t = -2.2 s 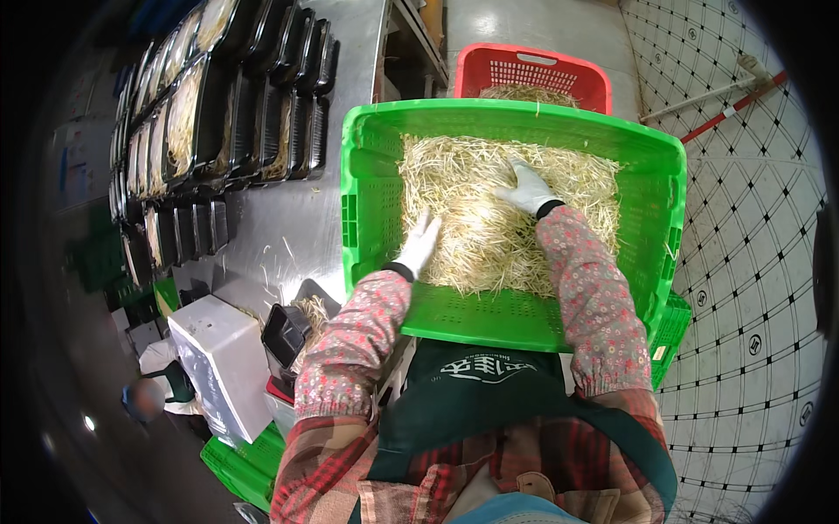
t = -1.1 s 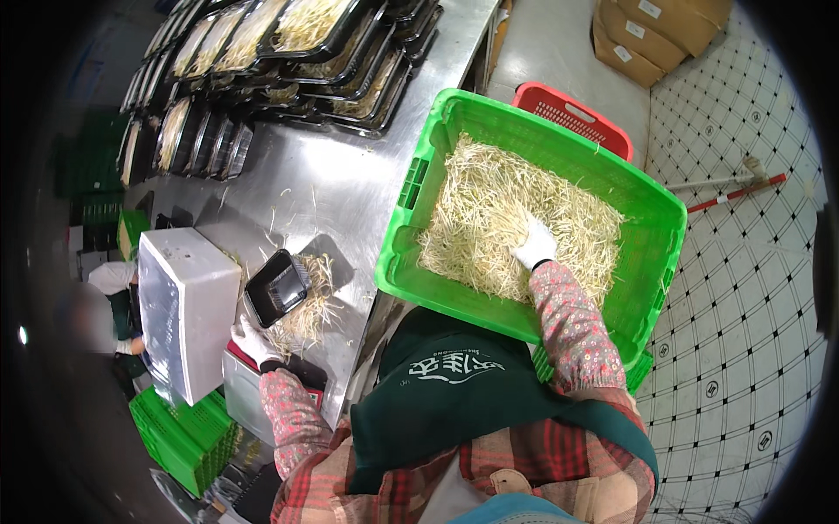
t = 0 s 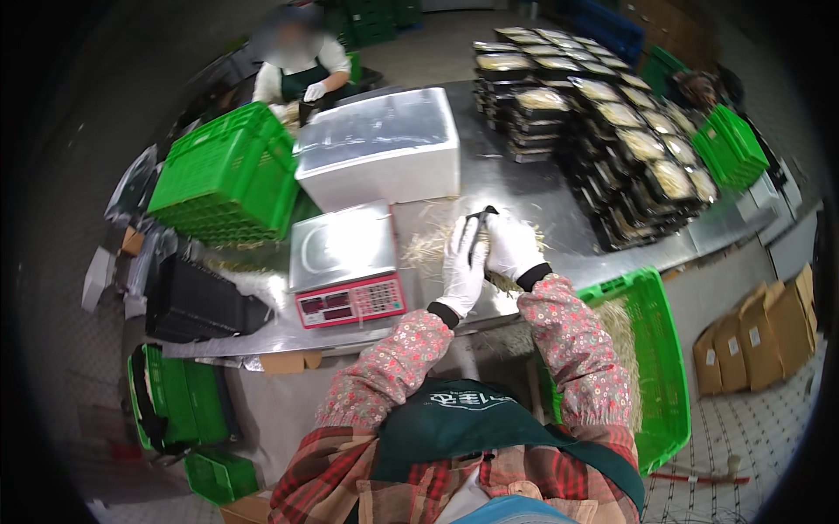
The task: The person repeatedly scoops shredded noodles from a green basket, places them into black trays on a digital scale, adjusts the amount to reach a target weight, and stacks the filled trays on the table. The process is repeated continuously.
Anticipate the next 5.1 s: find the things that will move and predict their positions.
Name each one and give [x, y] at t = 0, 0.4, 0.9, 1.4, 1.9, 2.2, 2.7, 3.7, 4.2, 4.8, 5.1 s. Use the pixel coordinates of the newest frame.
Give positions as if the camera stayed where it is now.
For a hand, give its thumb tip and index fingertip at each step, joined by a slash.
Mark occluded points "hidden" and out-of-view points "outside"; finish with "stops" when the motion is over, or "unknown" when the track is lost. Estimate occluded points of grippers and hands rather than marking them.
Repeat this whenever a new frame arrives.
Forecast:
black plastic tray: [485, 242] [369, 244] [354, 236] stops
bunch of pale noodle-like sprouts: [505, 244] [372, 245] [348, 231] stops
left hand: [482, 244]/[474, 220] [350, 247]/[329, 223] [329, 230]/[322, 211] [358, 241]/[344, 215] [371, 249]/[354, 219] [353, 241]/[333, 210] [267, 244]/[266, 234] [373, 254]/[360, 220] [368, 246]/[364, 222] [318, 219]/[315, 204] [237, 226]/[252, 214]
right hand: [489, 243]/[491, 225] [365, 256]/[355, 235] [393, 206]/[384, 181] [359, 265]/[341, 217] [392, 234]/[397, 231] [440, 224]/[443, 224] [353, 329]/[341, 329] [406, 223]/[409, 222] [347, 243]/[362, 212] [463, 124]/[476, 127] [493, 73]/[493, 74]

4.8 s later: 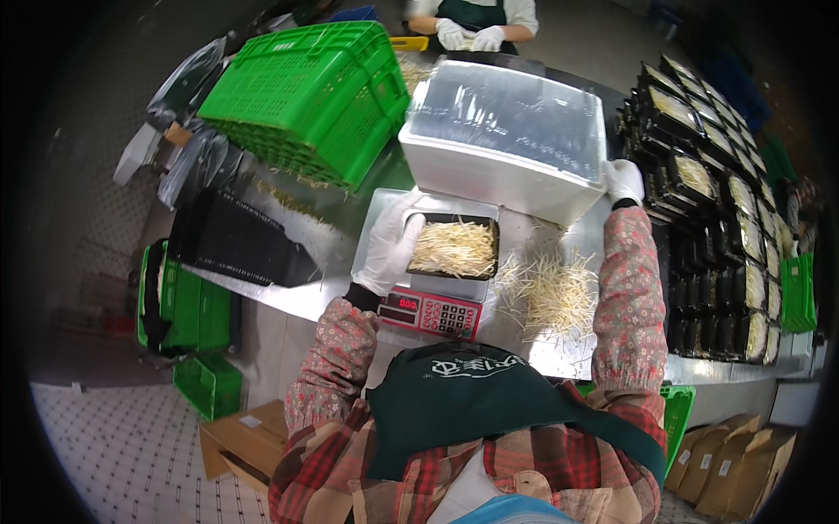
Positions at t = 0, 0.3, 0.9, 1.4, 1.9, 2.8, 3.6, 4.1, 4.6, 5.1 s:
black plastic tray: [451, 246] [451, 246] [451, 246] [451, 246] [451, 246] [441, 242] [642, 190] [698, 160] [661, 107] [661, 107]
bunch of pale noodle-like sprouts: [452, 246] [452, 246] [452, 246] [452, 246] [452, 246] [441, 242] [647, 185] [700, 157] [667, 103] [667, 103]
clear plastic lid: hidden [631, 126] [349, 185] [357, 204] [444, 245] [441, 240] [653, 184] [702, 155] [667, 103] [667, 103]
left hand: [414, 223]/[415, 201] [304, 217]/[327, 193] [328, 220]/[321, 196] [328, 229]/[308, 201] [405, 223]/[402, 211] [397, 268]/[397, 264] [517, 263]/[504, 216] [432, 240]/[427, 226] [269, 237]/[226, 232] [208, 254]/[203, 252]
right hand: [605, 156]/[613, 163] [672, 134]/[668, 132] [442, 269]/[443, 224] [486, 208]/[481, 179] [486, 217]/[487, 211] [483, 266]/[494, 263] [648, 198]/[657, 204] [697, 169]/[693, 176] [636, 267]/[631, 262] [582, 282]/[582, 285]

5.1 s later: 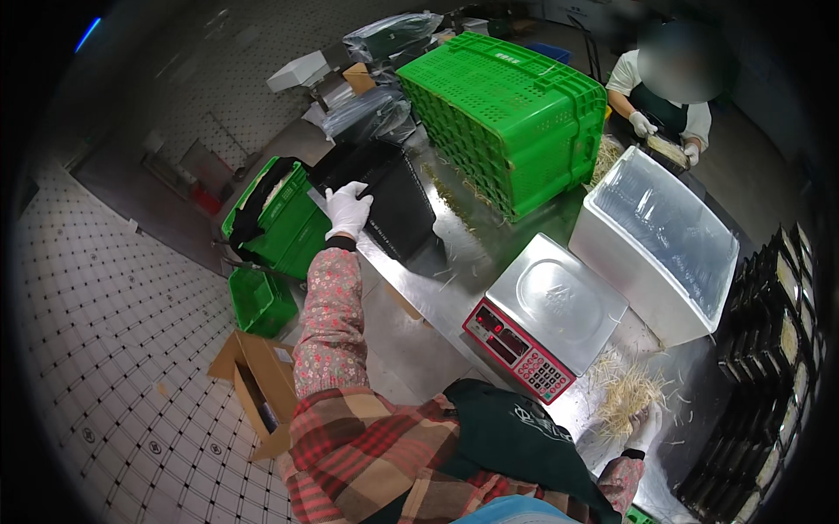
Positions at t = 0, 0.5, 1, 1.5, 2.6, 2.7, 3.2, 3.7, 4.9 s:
black plastic tray: [346, 196] [644, 281] [660, 400] stops
left hand: [370, 195]/[365, 189] [612, 325]/[623, 314] [643, 436]/[671, 440] [569, 518]/outside outside outside outside outside outside
right hand: [653, 404]/[651, 406] [598, 434]/[598, 433] outside outside outside outside outside outside outside

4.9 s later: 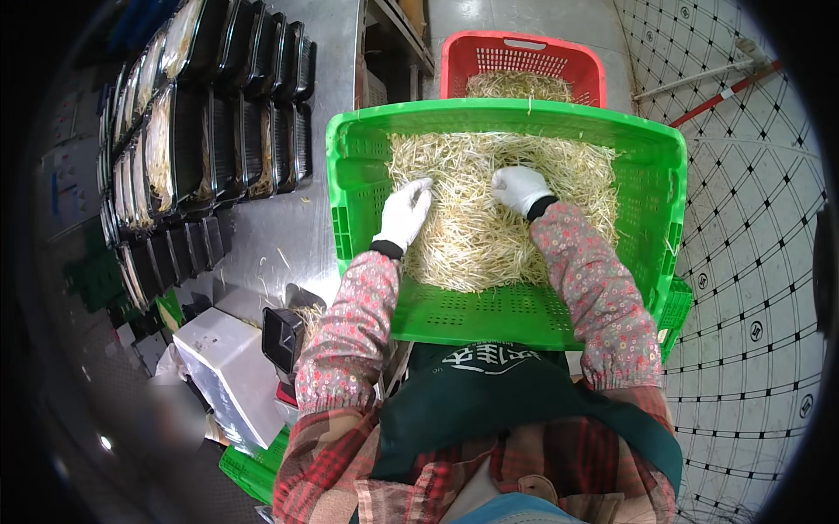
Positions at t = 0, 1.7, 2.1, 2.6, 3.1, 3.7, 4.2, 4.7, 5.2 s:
bunch of pale noodle-like sprouts: hidden hidden [464, 250] [459, 169] [470, 204] [482, 197] [478, 200] [478, 221] [480, 223]
left hand: [427, 193]/[429, 182] [446, 235]/[420, 192] [443, 272]/[437, 221] [445, 260]/[471, 226] [458, 230]/[459, 167] [435, 227]/[436, 202] [473, 240]/[473, 167] [465, 245]/[452, 181] [448, 240]/[467, 203]
right hand: [497, 193]/[499, 191] [459, 197]/[473, 144] [494, 262]/[475, 220] [490, 194]/[475, 140] [489, 240]/[478, 173] [519, 193]/[518, 172] [490, 214]/[481, 145] [503, 234]/[501, 189] [518, 179]/[521, 160]

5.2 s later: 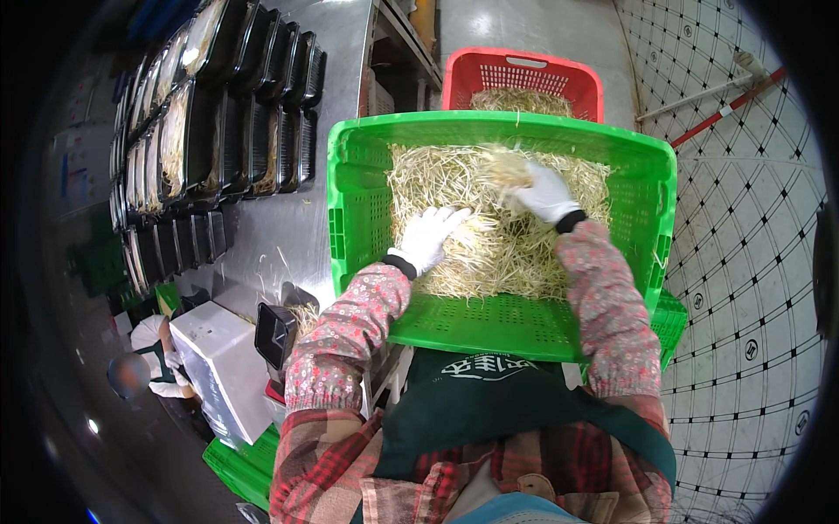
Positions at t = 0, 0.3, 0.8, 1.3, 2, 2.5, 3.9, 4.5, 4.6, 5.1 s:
black plastic tray: [275, 334] [275, 334] [275, 334] [275, 334] [282, 318] [275, 350] [278, 434] stops
bunch of pale noodle-like sprouts: [472, 233] [459, 226] [441, 256] [467, 211] [460, 220] [397, 234] [276, 435] stops
left hand: [441, 248]/[461, 213] [415, 240]/[401, 221] [413, 237]/[418, 231] [248, 343]/[237, 337] [290, 345]/[289, 347] [264, 381]/[259, 381] [281, 457]/[272, 456] [292, 416]/[274, 415] [292, 415]/[273, 415] [299, 439]/[267, 444]
right hand: [511, 192]/[515, 174] [496, 202]/[490, 165] [451, 288]/[455, 219] [479, 222]/[485, 170] [477, 237]/[479, 191] [426, 245]/[402, 197] [254, 407]/[228, 395] [284, 402]/[275, 396] [282, 400]/[279, 396] [257, 382]/[258, 373]

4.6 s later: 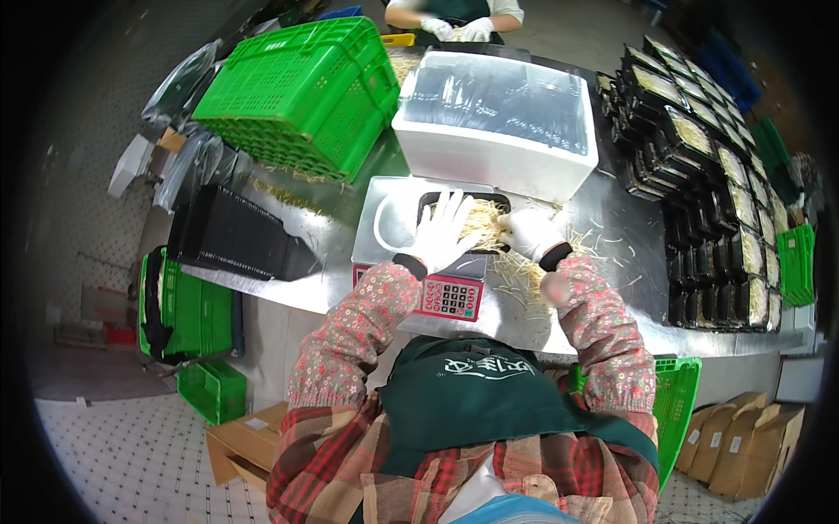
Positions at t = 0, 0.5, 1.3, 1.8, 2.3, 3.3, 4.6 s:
left hand: [474, 238]/[467, 200] [448, 250]/[429, 182] [385, 254]/[357, 196] [454, 241]/[446, 175] [474, 241]/[469, 202] [477, 232]/[475, 210] [399, 205]/[390, 180]
right hand: [505, 236]/[503, 226] [558, 228]/[561, 228] [574, 238]/[576, 236] [469, 250]/[473, 250] [507, 241]/[509, 230] [472, 214]/[484, 186] [552, 97]/[556, 103]

